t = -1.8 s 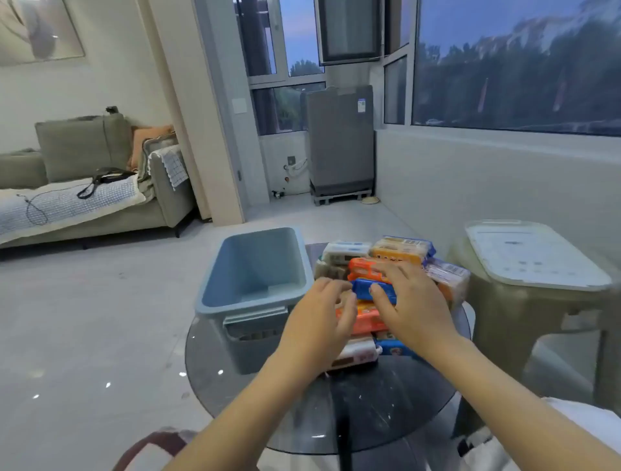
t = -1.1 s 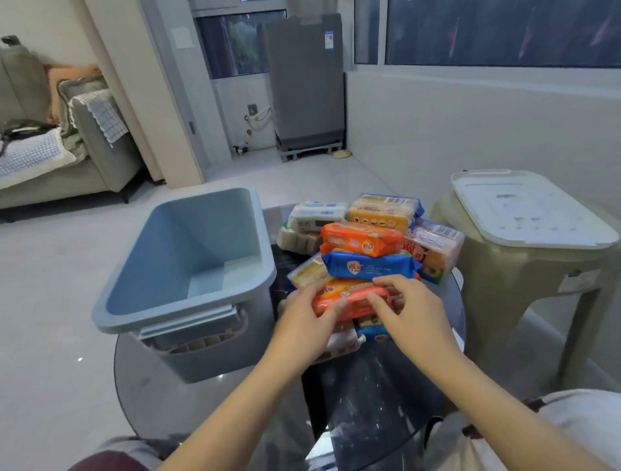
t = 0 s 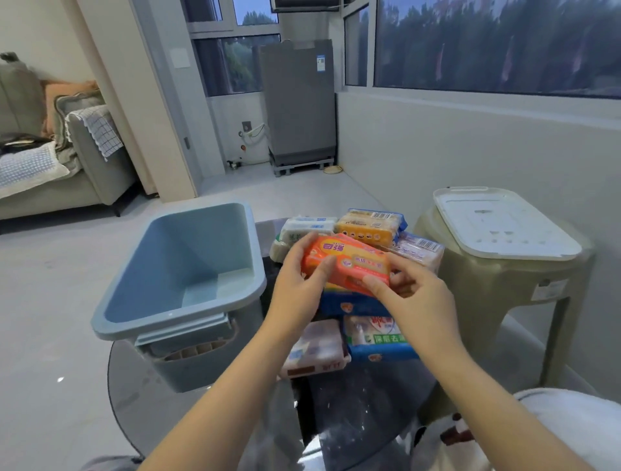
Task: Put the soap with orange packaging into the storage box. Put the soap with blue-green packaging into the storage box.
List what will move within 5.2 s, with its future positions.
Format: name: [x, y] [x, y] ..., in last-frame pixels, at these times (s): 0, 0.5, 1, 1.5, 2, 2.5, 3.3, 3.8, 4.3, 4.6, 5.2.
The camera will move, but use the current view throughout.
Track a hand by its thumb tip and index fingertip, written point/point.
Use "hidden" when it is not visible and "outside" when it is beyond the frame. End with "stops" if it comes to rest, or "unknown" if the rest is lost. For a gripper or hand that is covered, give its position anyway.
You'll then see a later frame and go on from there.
orange soap pack: [347, 262] [357, 241] [361, 217] [259, 181] [215, 252] [240, 273] [240, 263] [238, 251] stops
orange soap pack: [343, 257] [343, 257] [344, 217] [210, 166] [211, 272] [238, 293] [240, 288] [242, 294] stops
left hand: [332, 253]/[318, 229] [340, 226]/[328, 218] [357, 198]/[337, 188] [255, 168]/[250, 173] [214, 238]/[222, 246] [228, 250]/[235, 272] [241, 246]/[240, 262] [231, 199]/[231, 208] [340, 197]/[334, 205] [364, 205]/[347, 203] [359, 219]/[347, 216]
right hand: [367, 275]/[386, 245] [376, 238]/[391, 236] [381, 220]/[377, 223] [263, 182]/[283, 191] [235, 236]/[237, 211] [244, 238]/[251, 214] [243, 236]/[256, 211] [276, 223]/[273, 216] [363, 213]/[364, 208] [380, 220]/[395, 218] [380, 233]/[387, 215]

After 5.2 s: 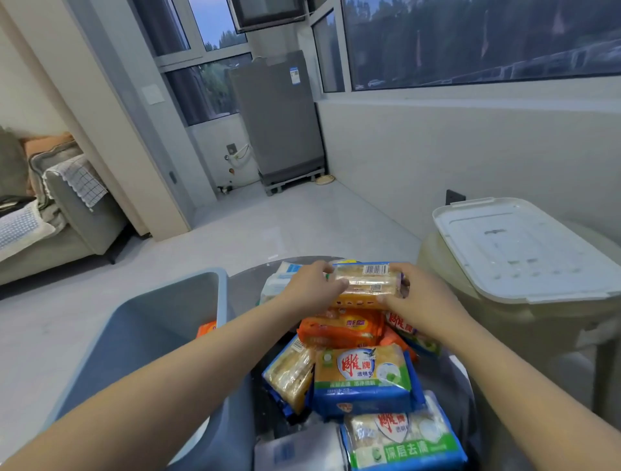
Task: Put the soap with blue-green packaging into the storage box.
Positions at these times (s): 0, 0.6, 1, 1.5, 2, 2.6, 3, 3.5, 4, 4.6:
blue-green soap pack: [363, 378] [365, 379] [404, 426] [405, 433] [405, 412] [241, 345] [90, 386] [133, 423] [187, 423] [194, 422]
blue-green soap pack: [402, 437] [402, 437] [402, 437] [402, 437] [388, 437] [265, 375] [174, 399] [201, 427] hidden hidden
left hand: [347, 277]/[334, 269] [362, 372]/[331, 356] [381, 412]/[356, 398] [393, 425]/[373, 398] [410, 413]/[402, 401] [262, 320]/[282, 331] [133, 342]/[158, 359] [167, 378]/[182, 412] [214, 415]/[215, 437] [219, 395]/[215, 411]
right hand: [375, 294]/[381, 266] [376, 375]/[386, 356] [413, 413]/[416, 378] [408, 409]/[410, 396] [414, 387]/[399, 363] [288, 301]/[282, 282] [194, 346]/[191, 312] [199, 361]/[182, 334] [195, 386]/[182, 338] [193, 382]/[180, 332]

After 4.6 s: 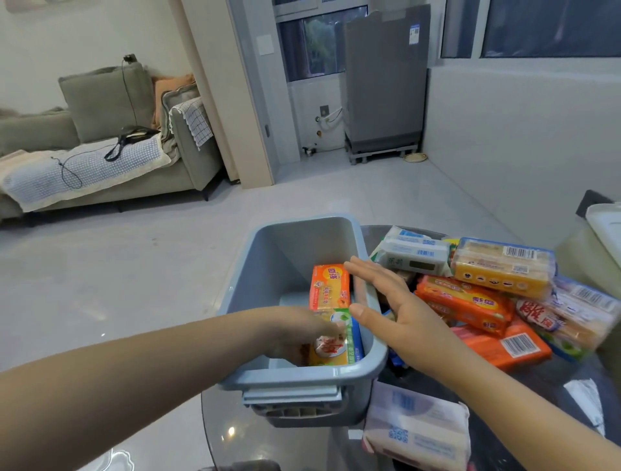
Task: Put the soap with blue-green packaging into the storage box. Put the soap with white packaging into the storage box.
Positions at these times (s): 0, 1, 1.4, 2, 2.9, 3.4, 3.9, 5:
white soap pack with green trim: [413, 253] [424, 255] [427, 256] [460, 286] [445, 424] [452, 423] [524, 375] [288, 245]
white soap pack with pink trim: [417, 427] [417, 427] [417, 427] [417, 427] [417, 427] [417, 427] [503, 434] [283, 300]
left hand: [343, 326]/[339, 338] [440, 253]/[434, 236] [425, 270]/[438, 236] [459, 310]/[470, 258] [441, 456]/[464, 381] [457, 469]/[468, 380] [539, 431]/[515, 328] [270, 219]/[295, 232]
right hand: [347, 305]/[341, 258] [461, 246]/[456, 236] [463, 255]/[461, 247] [497, 282]/[486, 267] [458, 409]/[450, 401] [460, 406]/[456, 418] [527, 371]/[496, 353] [279, 223]/[280, 241]

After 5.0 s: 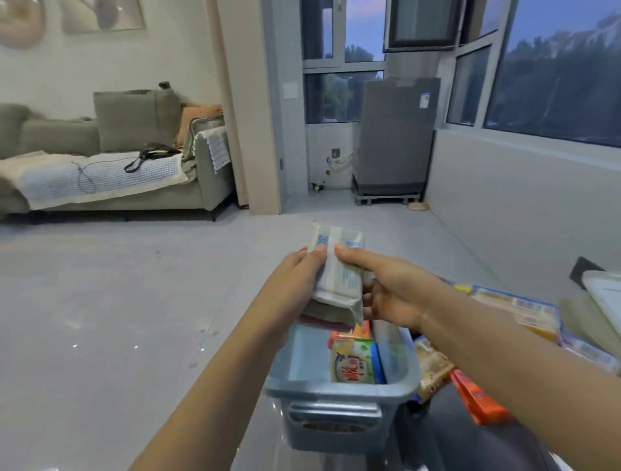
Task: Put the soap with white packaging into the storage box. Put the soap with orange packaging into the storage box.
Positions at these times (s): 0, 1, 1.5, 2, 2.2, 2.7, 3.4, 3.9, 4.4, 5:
white soap pack with green trim: [336, 272] [308, 309] [308, 323] stops
white soap pack with pink trim: [326, 320] [315, 347] [313, 360] [312, 359] [311, 358] stops
orange soap pack: [480, 350] [480, 350] [480, 350] [480, 350] [480, 350] [480, 350] [480, 350] [480, 350] [477, 344] [499, 373]
left hand: [325, 247]/[342, 261] [289, 289]/[286, 271] [289, 289]/[289, 271] [289, 288]/[290, 271] [289, 287]/[286, 271] [283, 286]/[287, 279] [407, 297]/[414, 276] [493, 346]/[492, 330] [457, 328]/[436, 316] [485, 376]/[469, 381]
right hand: [331, 251]/[326, 267] [307, 297]/[304, 303] [301, 309]/[325, 315] [306, 335]/[310, 298] [306, 341]/[309, 300] [302, 317]/[308, 287] [448, 304]/[441, 297] [523, 359]/[520, 353] [506, 352]/[504, 353] [525, 375]/[531, 358]

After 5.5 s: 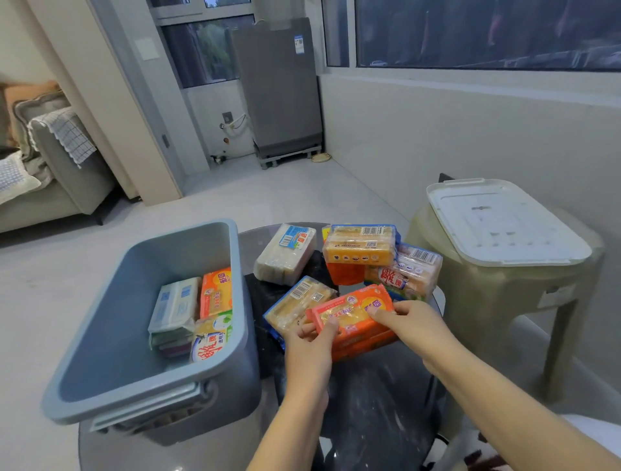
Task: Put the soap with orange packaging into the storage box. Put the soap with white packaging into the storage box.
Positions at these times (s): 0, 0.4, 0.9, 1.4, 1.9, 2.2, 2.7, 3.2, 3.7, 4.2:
orange soap pack: [351, 312] [352, 286] [265, 242] [134, 261] [155, 326] [172, 348] [175, 362] [178, 365] [173, 358] [173, 358]
orange soap pack: [361, 341] [365, 317] hidden hidden hidden hidden hidden hidden hidden hidden
left hand: [335, 316]/[321, 319] [339, 297]/[315, 292] [236, 251]/[195, 219] [92, 269]/[97, 270] [106, 318]/[99, 296] [100, 319]/[88, 296] [100, 324]/[88, 298] [99, 325]/[87, 298] [99, 309]/[83, 284] [236, 234]/[245, 220]
right hand: [367, 306]/[374, 309] [369, 281]/[377, 262] [288, 231]/[280, 224] [125, 245]/[146, 231] [139, 309]/[149, 310] [145, 337]/[158, 339] [154, 365]/[183, 347] [162, 365]/[182, 342] [136, 312]/[134, 306] [277, 228]/[267, 221]

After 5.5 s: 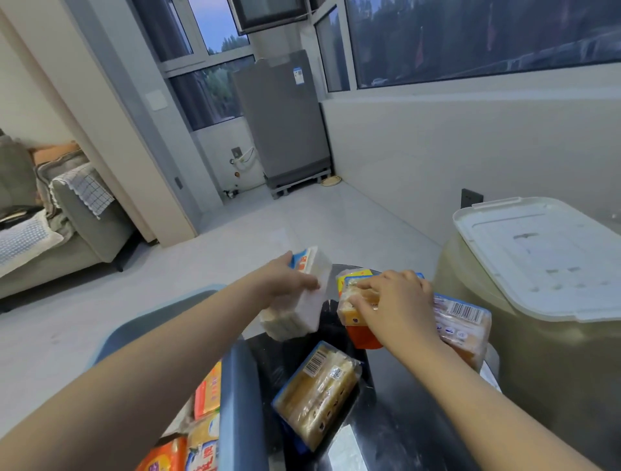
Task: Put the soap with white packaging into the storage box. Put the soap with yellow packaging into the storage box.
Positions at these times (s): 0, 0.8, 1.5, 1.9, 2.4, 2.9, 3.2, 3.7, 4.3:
large white soap pack: [297, 293] [186, 318] [160, 370] [158, 378] [149, 384] [140, 398] [123, 384] stops
left hand: [321, 280]/[294, 251] [149, 277]/[183, 270] [131, 351]/[153, 347] [119, 361]/[130, 350] [104, 382]/[85, 349] [111, 359]/[108, 328] [214, 323]/[217, 297] [335, 290]/[334, 303] [350, 291]/[350, 290]
right hand: [352, 289]/[353, 280] [176, 307]/[180, 282] [143, 364]/[134, 365] [139, 378]/[141, 370] [132, 378]/[150, 384] [142, 335]/[138, 334] [246, 311]/[230, 307] [379, 293]/[369, 283] [386, 293]/[406, 279]

